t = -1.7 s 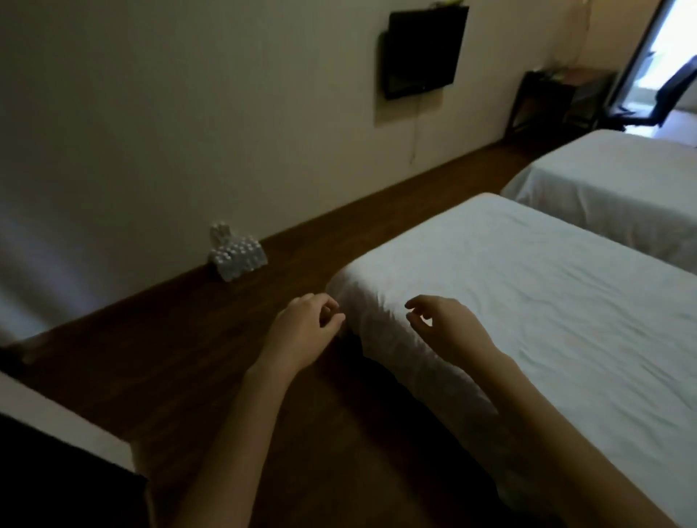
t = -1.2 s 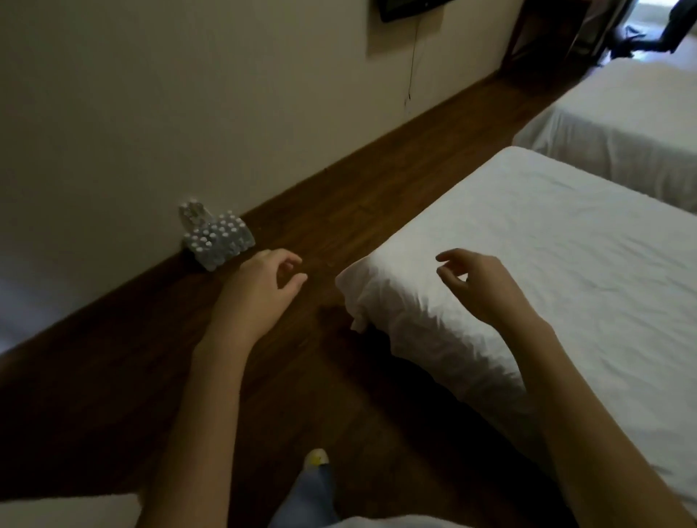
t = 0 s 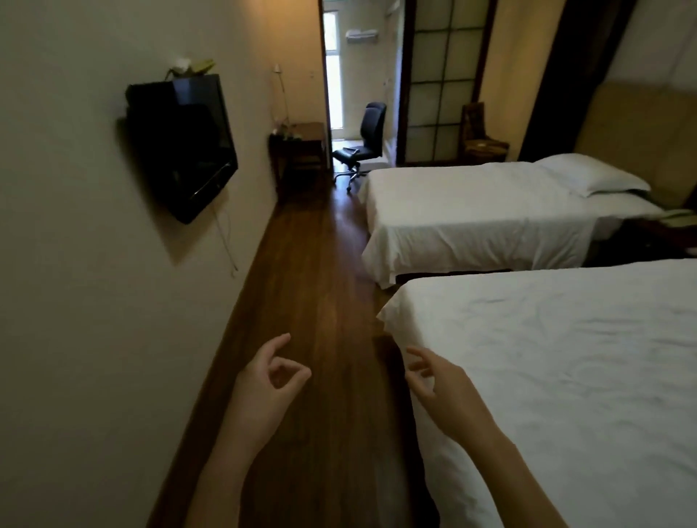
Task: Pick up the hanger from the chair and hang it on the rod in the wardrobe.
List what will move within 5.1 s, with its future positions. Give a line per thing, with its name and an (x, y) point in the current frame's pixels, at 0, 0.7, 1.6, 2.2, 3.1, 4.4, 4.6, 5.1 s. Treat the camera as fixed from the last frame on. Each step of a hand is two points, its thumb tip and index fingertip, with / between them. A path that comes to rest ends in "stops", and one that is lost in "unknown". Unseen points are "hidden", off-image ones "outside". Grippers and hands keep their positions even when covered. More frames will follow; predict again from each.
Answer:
left hand: (311, 372)/(293, 334) (302, 230)/(306, 226) (373, 148)/(376, 147) (393, 127)/(395, 126) (371, 117)/(373, 115) (356, 106)/(357, 107) (359, 111)/(359, 112) (362, 121)/(362, 122)
right hand: (402, 370)/(401, 347) (351, 251)/(356, 250) (387, 155)/(391, 157) (406, 131)/(409, 133) (382, 118)/(384, 120) (361, 109)/(361, 110) (364, 113)/(364, 114) (364, 122)/(364, 124)

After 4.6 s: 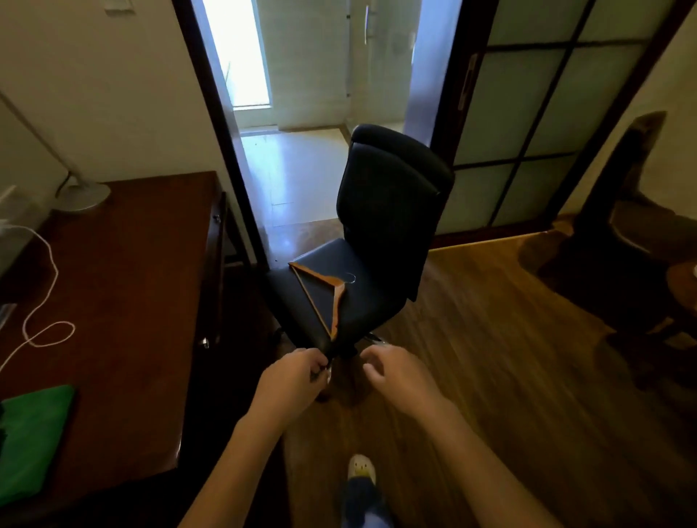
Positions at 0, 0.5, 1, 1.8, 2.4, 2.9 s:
slim wooden hanger with trouser bar: (332, 286) (332, 286) (333, 282) (317, 246) (346, 162) (463, 158)
left hand: (330, 368)/(330, 357) (321, 271)/(320, 270) (327, 273)/(327, 274) (305, 226)/(299, 235) (332, 115)/(329, 142) (454, 114)/(452, 124)
right hand: (361, 363)/(357, 352) (330, 269)/(329, 268) (327, 280)/(337, 280) (311, 251)/(311, 248) (335, 154)/(344, 159) (442, 136)/(447, 147)

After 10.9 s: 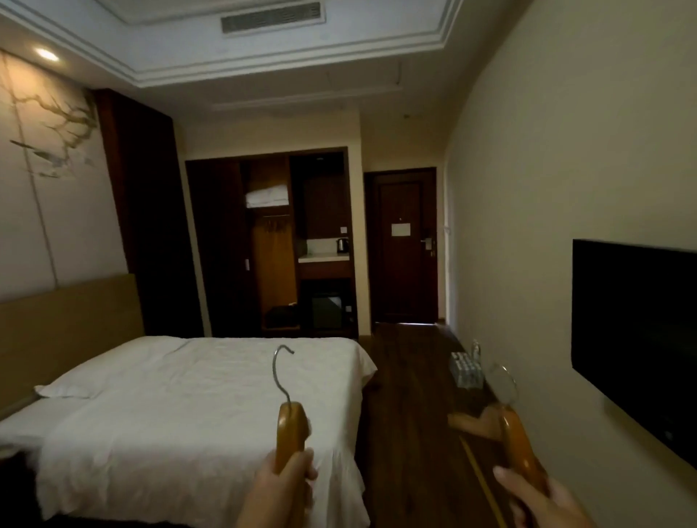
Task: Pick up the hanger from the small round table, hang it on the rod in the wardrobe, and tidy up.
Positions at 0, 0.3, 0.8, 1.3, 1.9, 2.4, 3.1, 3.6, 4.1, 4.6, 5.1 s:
slim wooden hanger with trouser bar: hidden (455, 324) (427, 264) (416, 244) (399, 236) (371, 239) (338, 240) (305, 244) (290, 240) (287, 232) (288, 230)
wide-shouldered light wooden hanger: hidden (356, 347) (373, 286) (368, 260) (372, 249) (353, 252) (326, 249) (303, 245) (283, 242) (273, 237) (279, 232)

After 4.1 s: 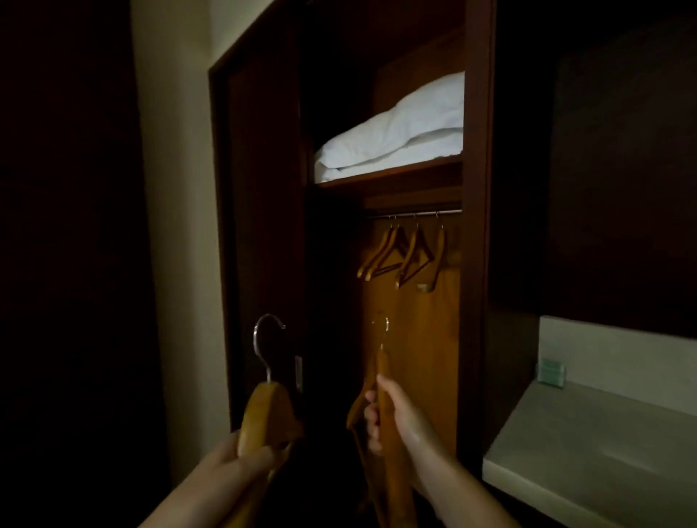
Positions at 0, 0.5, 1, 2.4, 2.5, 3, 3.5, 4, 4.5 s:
slim wooden hanger with trouser bar: (383, 376) (395, 274) (395, 264) (424, 241) (422, 239) (447, 234) (462, 236) (456, 240) (455, 243)
wide-shouldered light wooden hanger: (265, 430) (312, 302) (358, 274) (433, 261) (438, 260) (450, 256) (455, 256) (456, 258) (449, 259)
left hand: (298, 468)/(292, 444) (337, 303)/(336, 310) (373, 268)/(369, 273) (438, 223)/(450, 241) (443, 222)/(453, 240) (453, 221)/(462, 235) (458, 223)/(464, 236) (459, 226)/(463, 240) (459, 230)/(454, 240)
right hand: (374, 377)/(364, 401) (406, 277)/(395, 292) (416, 254)/(405, 270) (441, 222)/(432, 237) (440, 220)/(429, 235) (459, 217)/(453, 227) (471, 218)/(467, 227) (467, 222)/(458, 233) (467, 226)/(457, 236)

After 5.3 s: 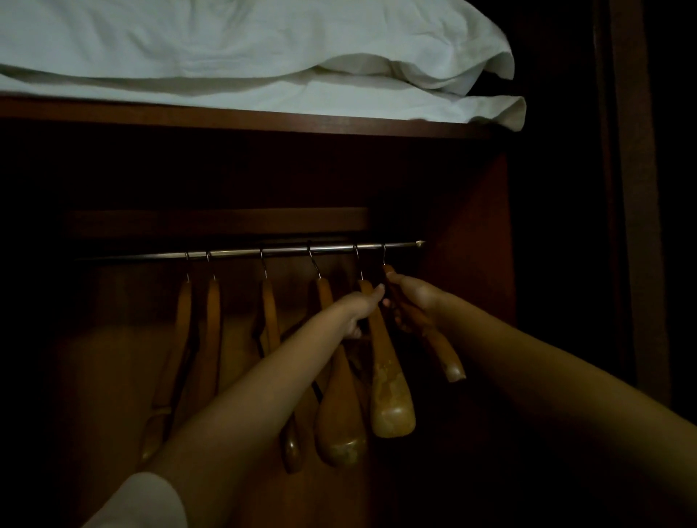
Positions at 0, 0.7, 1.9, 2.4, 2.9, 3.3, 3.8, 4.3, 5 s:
slim wooden hanger with trouser bar: (412, 311) (407, 330) (403, 319) (403, 319) (403, 319) (403, 319) (397, 308) (392, 331) (372, 338)
wide-shouldered light wooden hanger: (382, 354) (375, 358) (395, 379) (395, 379) (395, 379) (395, 379) (395, 379) (395, 379) (333, 369)
slim wooden hanger: (178, 348) (178, 348) (178, 348) (178, 348) (178, 348) (178, 348) (181, 368) (197, 367) (231, 368)
slim wooden hanger: (211, 346) (211, 346) (211, 346) (211, 346) (211, 346) (211, 346) (211, 346) (211, 346) (243, 371)
left hand: (386, 283)/(373, 303) (383, 299)/(372, 308) unknown
right hand: (389, 274)/(382, 291) (388, 306)/(385, 315) unknown

